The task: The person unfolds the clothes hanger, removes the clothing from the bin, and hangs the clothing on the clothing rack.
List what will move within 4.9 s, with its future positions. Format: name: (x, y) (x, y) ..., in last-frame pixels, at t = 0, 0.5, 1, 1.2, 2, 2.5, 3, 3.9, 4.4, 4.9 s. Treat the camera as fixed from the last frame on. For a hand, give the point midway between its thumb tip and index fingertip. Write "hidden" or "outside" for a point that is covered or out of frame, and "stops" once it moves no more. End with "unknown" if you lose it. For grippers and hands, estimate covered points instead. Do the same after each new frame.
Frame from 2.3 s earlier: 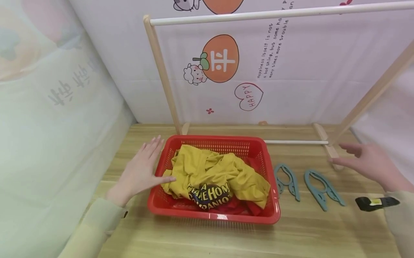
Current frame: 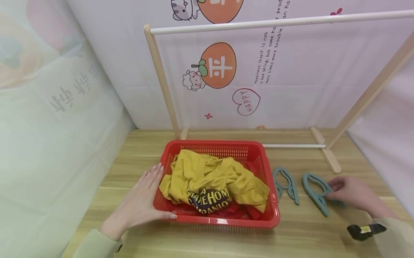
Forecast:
teal folding clothes hanger: (319, 190) (316, 173) (299, 157) (293, 152) (260, 139) (238, 143) (230, 146) (226, 144) stops
right hand: (331, 190) (328, 174) (308, 158) (303, 152) (270, 139) (250, 144) (240, 147) (236, 145) (235, 142) (235, 141)

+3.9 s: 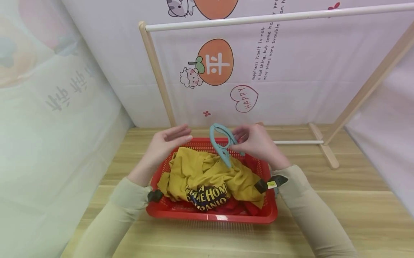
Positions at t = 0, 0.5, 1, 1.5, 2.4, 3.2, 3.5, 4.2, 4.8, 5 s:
teal folding clothes hanger: (224, 142) (221, 139) (221, 141) (221, 144) (224, 145) (224, 150) (223, 144) (222, 134) (224, 122) (225, 113)
left hand: (194, 131) (212, 137) (218, 140) (215, 139) (219, 137) (216, 138) (207, 134) (195, 132) (196, 132) (203, 135)
right hand: (234, 142) (232, 140) (233, 138) (234, 142) (235, 139) (240, 138) (249, 132) (259, 124) (264, 120) (264, 118)

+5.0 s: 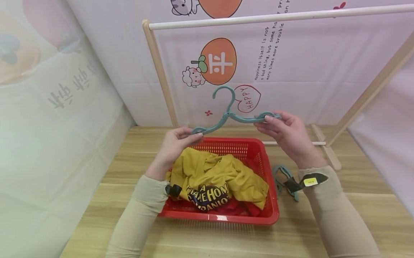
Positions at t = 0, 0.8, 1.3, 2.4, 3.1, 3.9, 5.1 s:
teal folding clothes hanger: (228, 113) (225, 120) (226, 123) (224, 124) (217, 122) (217, 123) (210, 110)
left hand: (205, 135) (207, 137) (207, 137) (204, 139) (198, 137) (197, 136) (194, 128)
right hand: (267, 118) (259, 130) (258, 134) (261, 128) (275, 122) (285, 112) (292, 106)

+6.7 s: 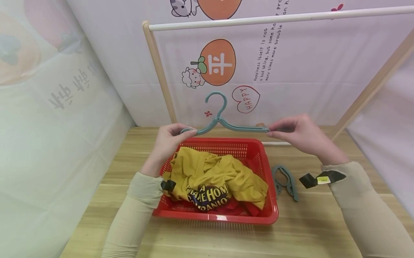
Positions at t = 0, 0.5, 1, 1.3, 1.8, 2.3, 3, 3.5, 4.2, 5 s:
teal folding clothes hanger: (218, 119) (221, 121) (231, 112) (230, 115) (228, 117) (233, 110) (239, 103) (245, 112) (256, 124) (274, 119)
left hand: (199, 131) (193, 125) (176, 121) (173, 118) (171, 117) (172, 119) (174, 123) (180, 126) (193, 130) (199, 130)
right hand: (271, 134) (274, 136) (283, 132) (282, 135) (281, 135) (284, 132) (288, 128) (280, 125) (261, 124) (278, 118)

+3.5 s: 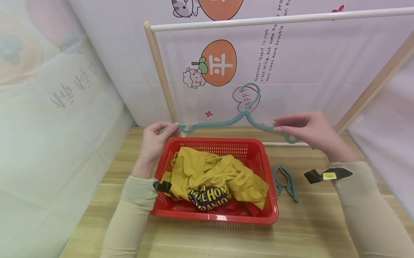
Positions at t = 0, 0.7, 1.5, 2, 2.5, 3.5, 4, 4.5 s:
teal folding clothes hanger: (246, 113) (256, 124) (274, 120) (279, 120) (278, 121) (280, 123) (284, 123) (288, 122)
left hand: (181, 126) (194, 130) (199, 131) (205, 140) (206, 155) (204, 145) (200, 137) (196, 129)
right hand: (280, 125) (261, 124) (279, 119) (283, 120) (282, 121) (285, 123) (288, 124) (293, 121)

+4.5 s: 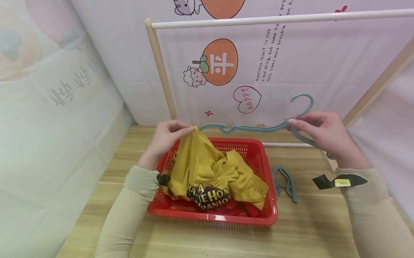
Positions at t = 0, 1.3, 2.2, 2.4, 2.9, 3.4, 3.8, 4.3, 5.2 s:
teal folding clothes hanger: (289, 123) (268, 124) (261, 126) (259, 127) (255, 127) (255, 127) (252, 127) (257, 125) (251, 125)
left hand: (196, 128) (210, 128) (215, 131) (216, 131) (217, 130) (214, 128) (216, 128) (206, 123) (215, 126)
right hand: (294, 122) (273, 124) (265, 126) (263, 126) (260, 127) (260, 127) (256, 128) (261, 125) (255, 125)

